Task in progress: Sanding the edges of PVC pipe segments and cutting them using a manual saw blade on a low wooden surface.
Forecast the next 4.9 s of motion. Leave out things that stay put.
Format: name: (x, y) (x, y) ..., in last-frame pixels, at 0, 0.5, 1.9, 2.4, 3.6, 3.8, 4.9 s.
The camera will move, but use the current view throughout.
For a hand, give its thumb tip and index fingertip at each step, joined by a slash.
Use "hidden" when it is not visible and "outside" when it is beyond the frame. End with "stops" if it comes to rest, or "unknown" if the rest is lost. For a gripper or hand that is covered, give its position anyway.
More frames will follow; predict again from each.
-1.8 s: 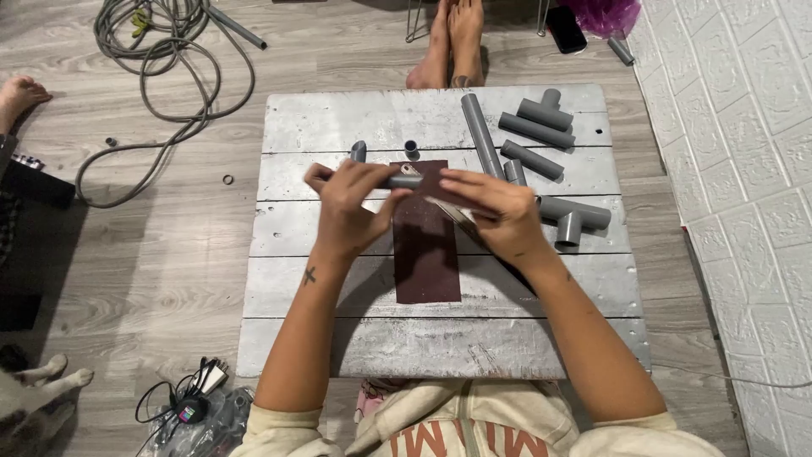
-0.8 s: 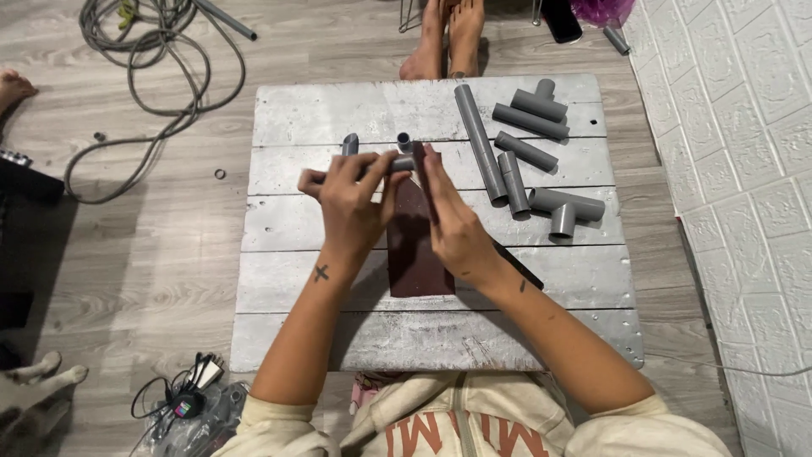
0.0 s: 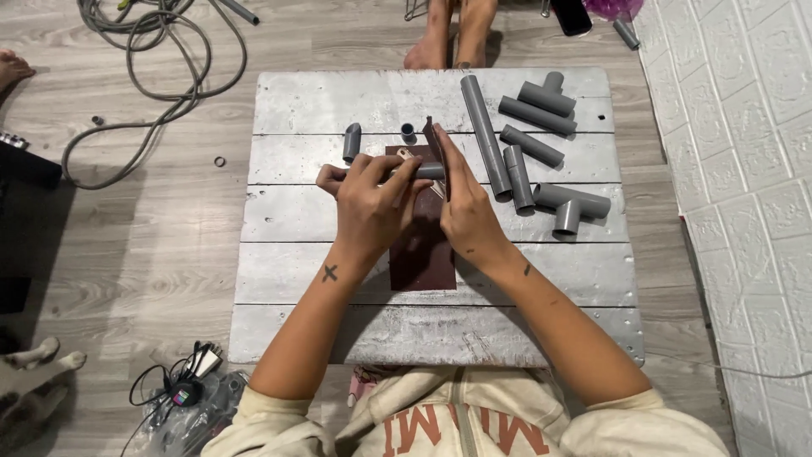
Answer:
short gray PVC pipe: (393, 171) (388, 171) (374, 158) (371, 159) (404, 185) (398, 184) (401, 172)
folded maroon sandpaper piece: (438, 156) (435, 154) (468, 151) (456, 157) (442, 163) (437, 166) (447, 167)
left hand: (425, 175)/(421, 158) (419, 171)/(417, 154) (406, 157)/(401, 139) (402, 157)/(394, 136) (427, 190)/(419, 167) (422, 186)/(412, 165) (413, 168)/(423, 178)
right hand: (459, 184)/(440, 128) (454, 182)/(442, 129) (474, 181)/(482, 140) (467, 163)/(451, 168) (452, 195)/(438, 154) (452, 197)/(436, 156) (465, 195)/(464, 135)

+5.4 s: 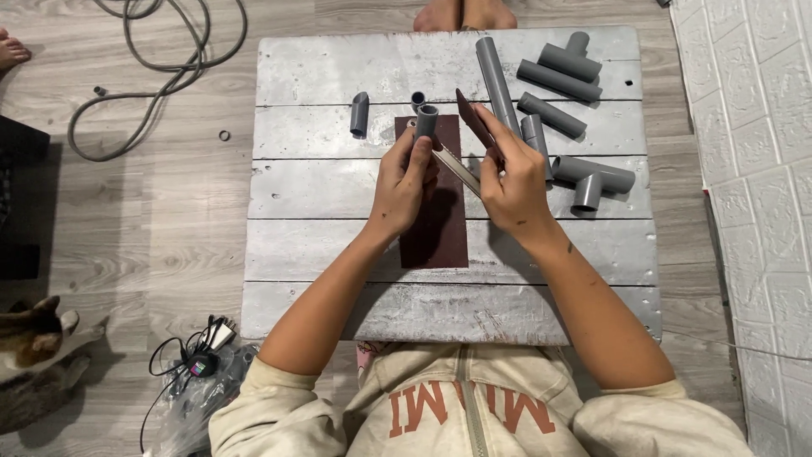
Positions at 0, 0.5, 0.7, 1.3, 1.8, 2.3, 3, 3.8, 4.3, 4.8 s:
short gray PVC pipe: (420, 138) (424, 149) (420, 149) (413, 147) (424, 155) (413, 146) (415, 149) (410, 148) (408, 145) (398, 131)
folded maroon sandpaper piece: (477, 124) (465, 128) (459, 129) (449, 128) (457, 121) (451, 124) (449, 124) stops
left hand: (422, 136)/(440, 152) (445, 143)/(448, 131) (440, 142)/(442, 128) (433, 142)/(439, 129) (442, 155)/(442, 134) (434, 149)/(429, 127) (437, 150)/(433, 132) (427, 149)/(427, 130) (427, 147)/(425, 127) (409, 129)/(408, 107)
right hand: (494, 156)/(474, 107) (488, 160)/(465, 116) (480, 159)/(457, 119) (470, 157)/(452, 121) (471, 156)/(457, 110) (464, 158)/(451, 111) (460, 166)/(451, 108) (461, 158)/(447, 112) (459, 158)/(446, 113) (466, 160)/(451, 106)

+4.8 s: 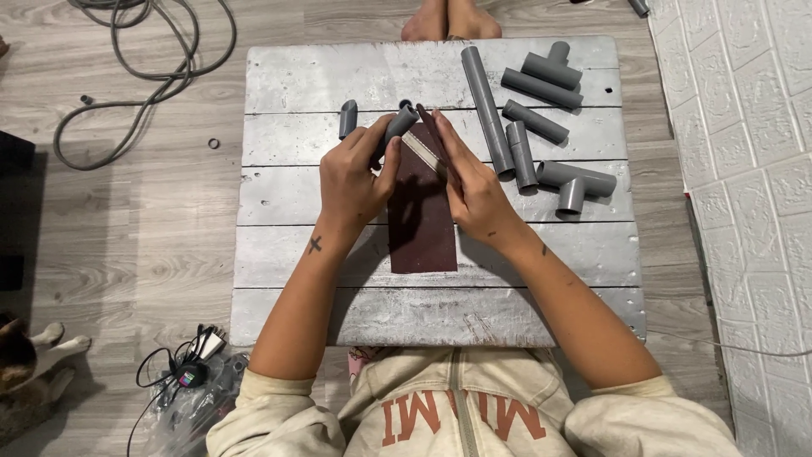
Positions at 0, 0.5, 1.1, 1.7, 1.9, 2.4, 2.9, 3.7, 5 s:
short gray PVC pipe: (386, 138) (401, 163) (393, 155) (382, 158) (366, 167) (378, 154) (393, 155) (391, 146) (392, 146)
folded maroon sandpaper piece: (433, 136) (438, 139) (436, 148) (452, 128) (445, 133) (445, 138) (433, 143) (436, 139) (435, 135)
left hand: (396, 136)/(395, 115) (421, 165)/(423, 142) (409, 151)/(417, 134) (377, 159)/(399, 139) (366, 168)/(387, 152) (385, 150)/(398, 135) (415, 151)/(417, 132) (405, 145)/(407, 125) (407, 144)/(412, 123)
right hand: (453, 167)/(436, 114) (450, 164)/(437, 117) (449, 168)/(431, 122) (467, 154)/(453, 103) (465, 163)/(447, 108) (461, 166)/(446, 113) (448, 165)/(433, 120) (454, 164)/(428, 118) (446, 168)/(429, 114)

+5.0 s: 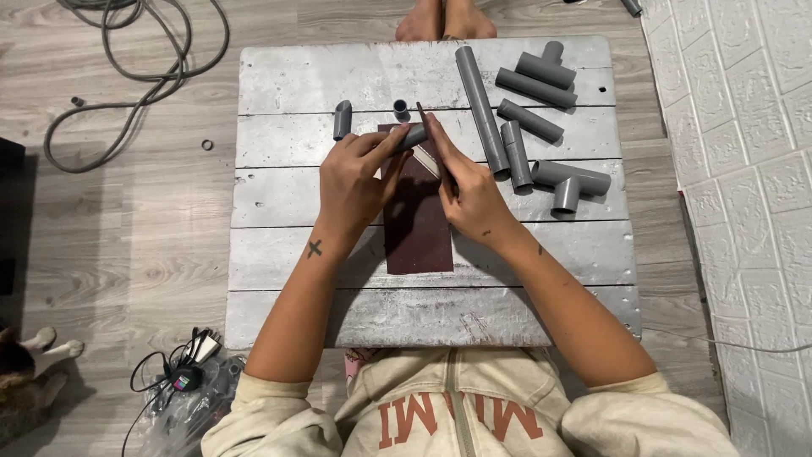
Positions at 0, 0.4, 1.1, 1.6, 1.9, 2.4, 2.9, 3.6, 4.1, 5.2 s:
short gray PVC pipe: (388, 149) (395, 154) (322, 119) (389, 151) (395, 148) (389, 142) (379, 143) (361, 147) (364, 153) (368, 157)
folded maroon sandpaper piece: (431, 137) (435, 134) (486, 121) (437, 142) (443, 125) (437, 123) (446, 129) (448, 156) (460, 170) (464, 171)
left hand: (404, 146)/(408, 125) (404, 148)/(414, 134) (325, 122)/(335, 92) (423, 160)/(428, 135) (415, 147)/(430, 128) (399, 144)/(419, 121) (403, 142)/(409, 115) (390, 156)/(399, 132) (395, 159)/(402, 141) (387, 152)/(400, 153)
right hand: (442, 170)/(426, 116) (446, 171)/(430, 117) (490, 152)/(497, 94) (447, 165)/(439, 121) (451, 161)/(445, 113) (442, 166)/(438, 114) (460, 162)/(457, 101) (443, 176)/(425, 162) (438, 185)/(430, 175) (439, 179)/(436, 167)

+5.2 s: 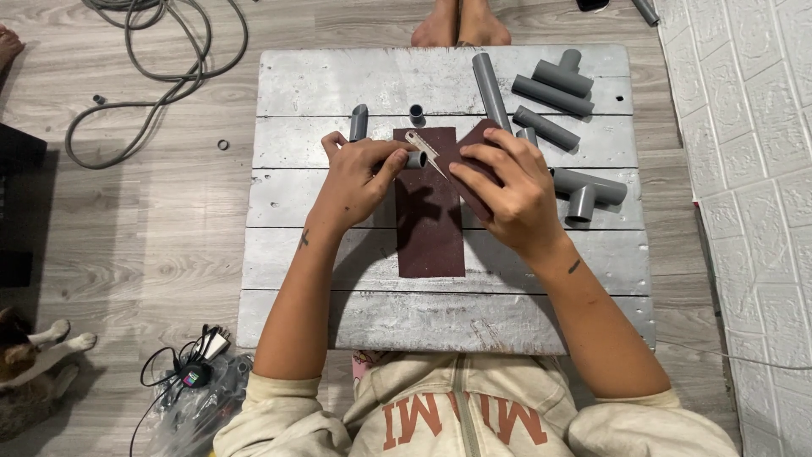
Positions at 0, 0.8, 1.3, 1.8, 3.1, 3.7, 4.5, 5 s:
short gray PVC pipe: (384, 154) (386, 153) (390, 147) (390, 141) (418, 209) (413, 165) (416, 171) (424, 171)
folded maroon sandpaper piece: (480, 169) (473, 164) (472, 166) (478, 171) (514, 127) (495, 143) (461, 159) (471, 163)
left hand: (403, 149)/(416, 151) (404, 149)/(417, 150) (419, 154)/(424, 139) (422, 155)/(425, 137) (421, 228)/(451, 194) (426, 173)/(437, 146) (433, 173)/(435, 144) (431, 173)/(440, 149)
right hand: (455, 176)/(452, 165) (449, 174)/(448, 165) (455, 174)/(448, 163) (471, 164)/(449, 168) (501, 139)/(533, 78) (489, 155)/(503, 97) (497, 170)/(442, 124) (477, 176)/(459, 108)

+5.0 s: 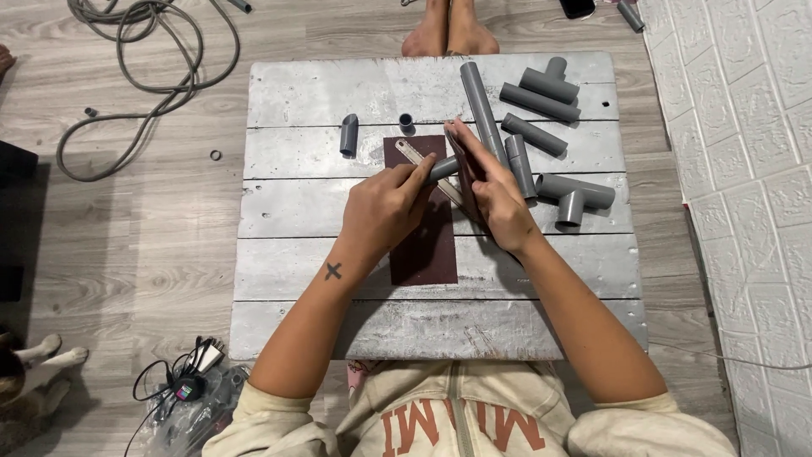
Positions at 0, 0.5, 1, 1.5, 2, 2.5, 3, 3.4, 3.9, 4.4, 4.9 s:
short gray PVC pipe: (417, 179) (425, 187) (427, 190) (416, 187) (421, 182) (419, 183) (418, 186) (423, 177) (415, 163) (410, 160) (411, 170)
folded maroon sandpaper piece: (464, 171) (456, 169) (455, 170) (448, 173) (483, 158) (500, 129) (458, 155) (477, 153) (455, 150) stops
left hand: (424, 181)/(432, 156) (435, 189)/(433, 162) (447, 191)/(442, 172) (440, 195)/(432, 173) (441, 185)/(436, 164) (438, 187)/(434, 169) (436, 188)/(435, 165) (435, 181)/(439, 157) (422, 166)/(432, 146) (414, 160)/(418, 142) (427, 173)/(425, 153)
right hand: (471, 183)/(451, 117) (465, 198)/(439, 134) (468, 198)/(436, 135) (464, 203)/(430, 140) (481, 177)/(473, 113) (508, 158)/(477, 106) (464, 164)/(424, 138) (477, 173)/(477, 121) (462, 172)/(449, 134) (450, 177)/(442, 128) (464, 180)/(447, 135)

